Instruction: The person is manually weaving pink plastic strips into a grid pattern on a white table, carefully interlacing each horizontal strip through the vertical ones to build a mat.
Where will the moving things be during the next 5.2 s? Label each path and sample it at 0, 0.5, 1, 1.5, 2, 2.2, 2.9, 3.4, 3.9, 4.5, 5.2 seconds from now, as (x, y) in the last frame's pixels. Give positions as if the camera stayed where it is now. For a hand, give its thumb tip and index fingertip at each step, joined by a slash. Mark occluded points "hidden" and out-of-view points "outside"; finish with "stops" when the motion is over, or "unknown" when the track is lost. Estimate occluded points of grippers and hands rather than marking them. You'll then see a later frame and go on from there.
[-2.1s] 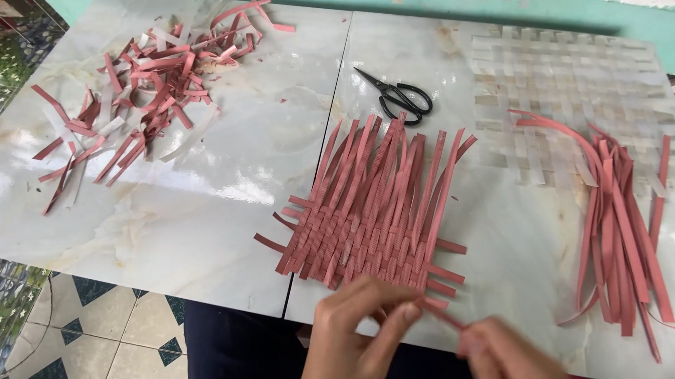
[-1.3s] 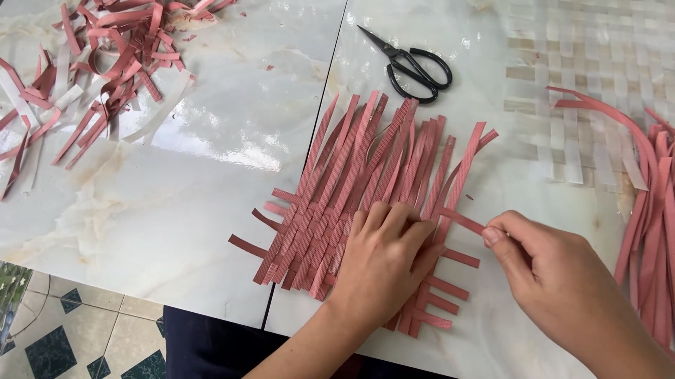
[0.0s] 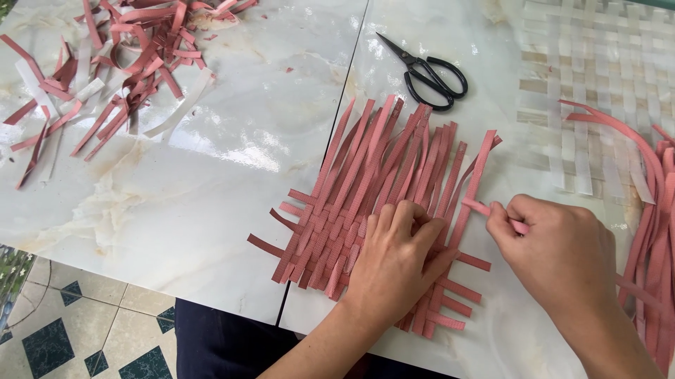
long pink plastic strip: (522, 228) (520, 234) (505, 227) (515, 228) (523, 239) (518, 244) (510, 240) (515, 248) (565, 299) (557, 296) (556, 292)
left hand: (454, 248)/(438, 232) (455, 253)/(440, 230) (464, 272)/(471, 225) (473, 281)/(485, 249) (464, 284)/(469, 245) (456, 286)/(461, 252) (456, 291)/(459, 251) (460, 274)/(449, 224) (438, 270)/(441, 252) (463, 234)/(441, 228) (445, 248)/(439, 226)
right hand: (504, 213)/(530, 245) (489, 217)/(514, 244) (493, 227)/(498, 237) (495, 224)/(496, 232) (507, 236)/(531, 259) (490, 233)/(521, 262) (494, 235)/(509, 262) (494, 249)/(500, 264) (496, 242)/(504, 253) (500, 247)/(505, 259) (486, 246)/(498, 255)

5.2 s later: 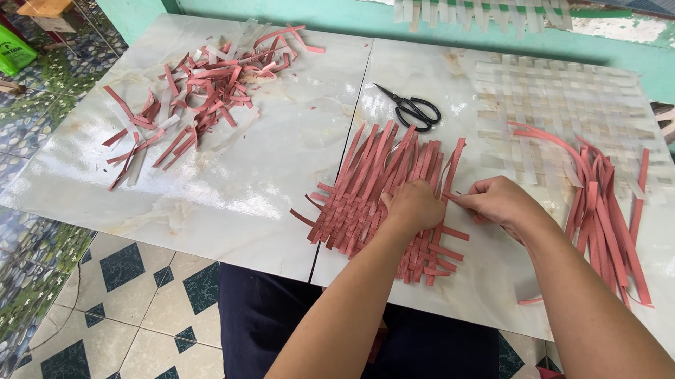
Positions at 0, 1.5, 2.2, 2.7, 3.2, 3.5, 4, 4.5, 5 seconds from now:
pink woven mat: (384, 203) (384, 203) (384, 203) (384, 201) (385, 200) (386, 199) (385, 205) (392, 215) (389, 212)
long pink plastic strip: (506, 230) (515, 237) (518, 239) (491, 247) (481, 247) (477, 244) (525, 248) (506, 232) (505, 219)
left hand: (429, 207)/(425, 200) (441, 204)/(430, 206) (433, 215)/(428, 206) (440, 214)/(429, 206) (435, 215)/(431, 207) (429, 217)/(433, 207) (443, 214)/(434, 209) (429, 206)/(433, 206) (439, 216)/(446, 194)
right hand: (457, 205)/(467, 212) (465, 181)/(463, 189) (470, 199)/(474, 208) (441, 251)/(462, 237) (429, 257)/(461, 238) (421, 259)/(461, 234) (456, 207)/(475, 206) (458, 188)/(462, 190) (458, 187)/(466, 179)

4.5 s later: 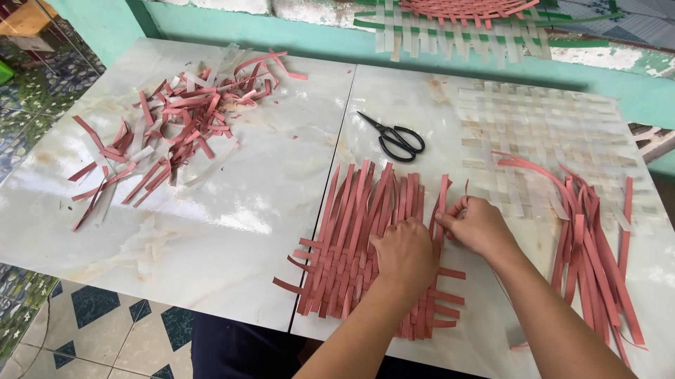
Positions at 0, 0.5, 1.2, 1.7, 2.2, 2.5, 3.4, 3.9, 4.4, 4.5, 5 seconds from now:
long pink plastic strip: (491, 267) (490, 254) (494, 248) (484, 253) (473, 238) (479, 236) (480, 232) (481, 230) (499, 220) (492, 222) (502, 225)
left hand: (412, 240)/(417, 239) (422, 250)/(429, 227) (419, 252)/(426, 236) (421, 252)/(426, 238) (419, 245)/(423, 243) (427, 246)/(425, 242) (417, 252)/(423, 239) (417, 251)/(425, 240) (423, 246)/(424, 238) (421, 246)/(424, 237) (416, 245)/(420, 238)
right hand: (441, 221)/(446, 222) (441, 220)/(449, 211) (435, 195)/(436, 210) (435, 198)/(437, 205) (437, 204)/(425, 194) (440, 199)/(435, 189) (425, 203)/(432, 216) (426, 204)/(430, 206) (439, 188)/(444, 198) (434, 196)/(440, 203) (442, 170)/(461, 205)

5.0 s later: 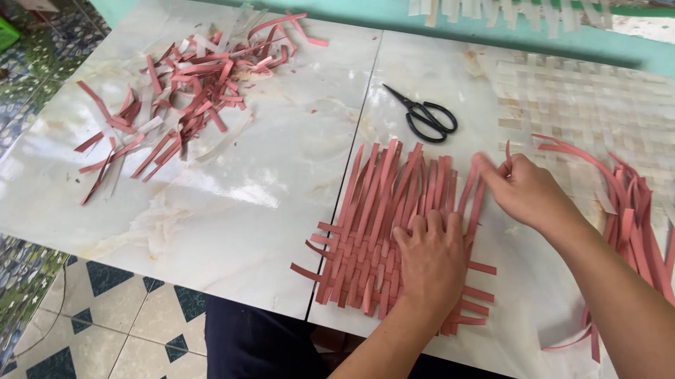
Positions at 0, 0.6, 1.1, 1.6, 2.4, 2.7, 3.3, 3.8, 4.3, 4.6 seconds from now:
long pink plastic strip: (548, 221) (553, 246) (559, 255) (551, 244) (546, 232) (552, 224) (542, 239) (558, 248) (560, 245) (552, 250)
left hand: (444, 237)/(449, 229) (470, 241)/(451, 227) (462, 242)/(459, 235) (459, 249)/(459, 228) (453, 247)/(457, 228) (453, 247)/(458, 231) (452, 247)/(448, 215) (449, 241)/(442, 208) (443, 243)/(444, 218) (440, 240)/(441, 220)
right hand: (481, 155)/(500, 195) (524, 239)/(523, 257) (491, 238)/(503, 258) (488, 218)/(503, 236) (484, 209)/(500, 226) (478, 198)/(494, 216) (473, 222)/(479, 233) (472, 222)/(477, 227) (478, 216)/(477, 225) (473, 227)/(467, 226)

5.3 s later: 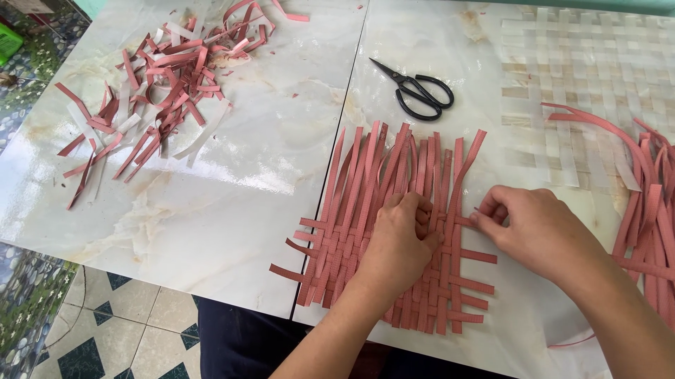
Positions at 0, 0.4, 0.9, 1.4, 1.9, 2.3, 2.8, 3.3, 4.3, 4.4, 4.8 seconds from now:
long pink plastic strip: (554, 244) (548, 249) (559, 241) (554, 242) (560, 248) (561, 247) (566, 251) (568, 256) (513, 239) (513, 237) (516, 230)
left hand: (432, 237)/(430, 216) (427, 224)/(428, 201) (424, 211)/(417, 191) (420, 193)/(412, 202) (428, 194)/(417, 179) (421, 193)/(415, 194) (432, 203)/(411, 186) (427, 202)/(415, 210) (410, 207)/(418, 183) (395, 195)/(413, 177) (402, 188)/(397, 194)
right hand: (475, 222)/(482, 228) (470, 228)/(475, 234) (471, 226)/(491, 236) (473, 228)/(492, 236) (474, 230)/(492, 237) (476, 231)/(492, 238) (476, 233)/(493, 239) (474, 232)/(492, 240) (470, 226)/(483, 239) (468, 224)/(484, 237) (468, 223)/(487, 233)

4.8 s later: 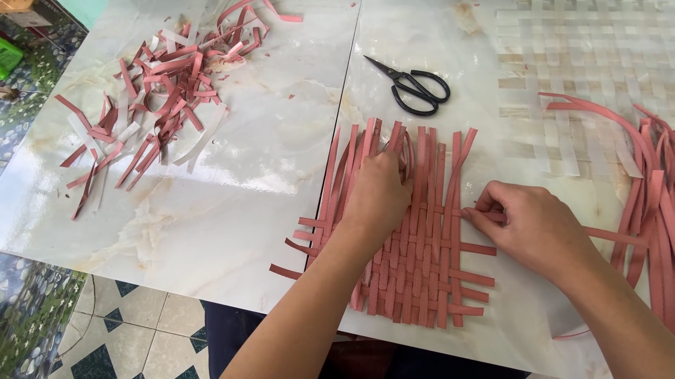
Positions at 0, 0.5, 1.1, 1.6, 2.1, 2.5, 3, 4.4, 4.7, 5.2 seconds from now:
long pink plastic strip: (517, 221) (524, 221) (521, 222) (511, 225) (505, 219) (498, 216) (497, 215) (498, 219) (496, 226) (477, 220)
left hand: (401, 184)/(397, 189) (403, 178)/(399, 181) (421, 201)/(405, 168) (408, 203)/(405, 177) (417, 211)/(404, 175) (415, 216)/(404, 167) (386, 165)/(401, 141) (400, 201)/(396, 121) (396, 203)/(395, 127) (400, 192)/(396, 131)
right hand: (468, 216)/(488, 225) (470, 216)/(490, 222) (469, 216)/(489, 222) (490, 219)/(506, 242) (481, 212)/(493, 234) (470, 211)/(488, 231) (466, 211)/(491, 230) (466, 215)/(487, 235) (486, 224)/(512, 249) (464, 217)/(477, 228)

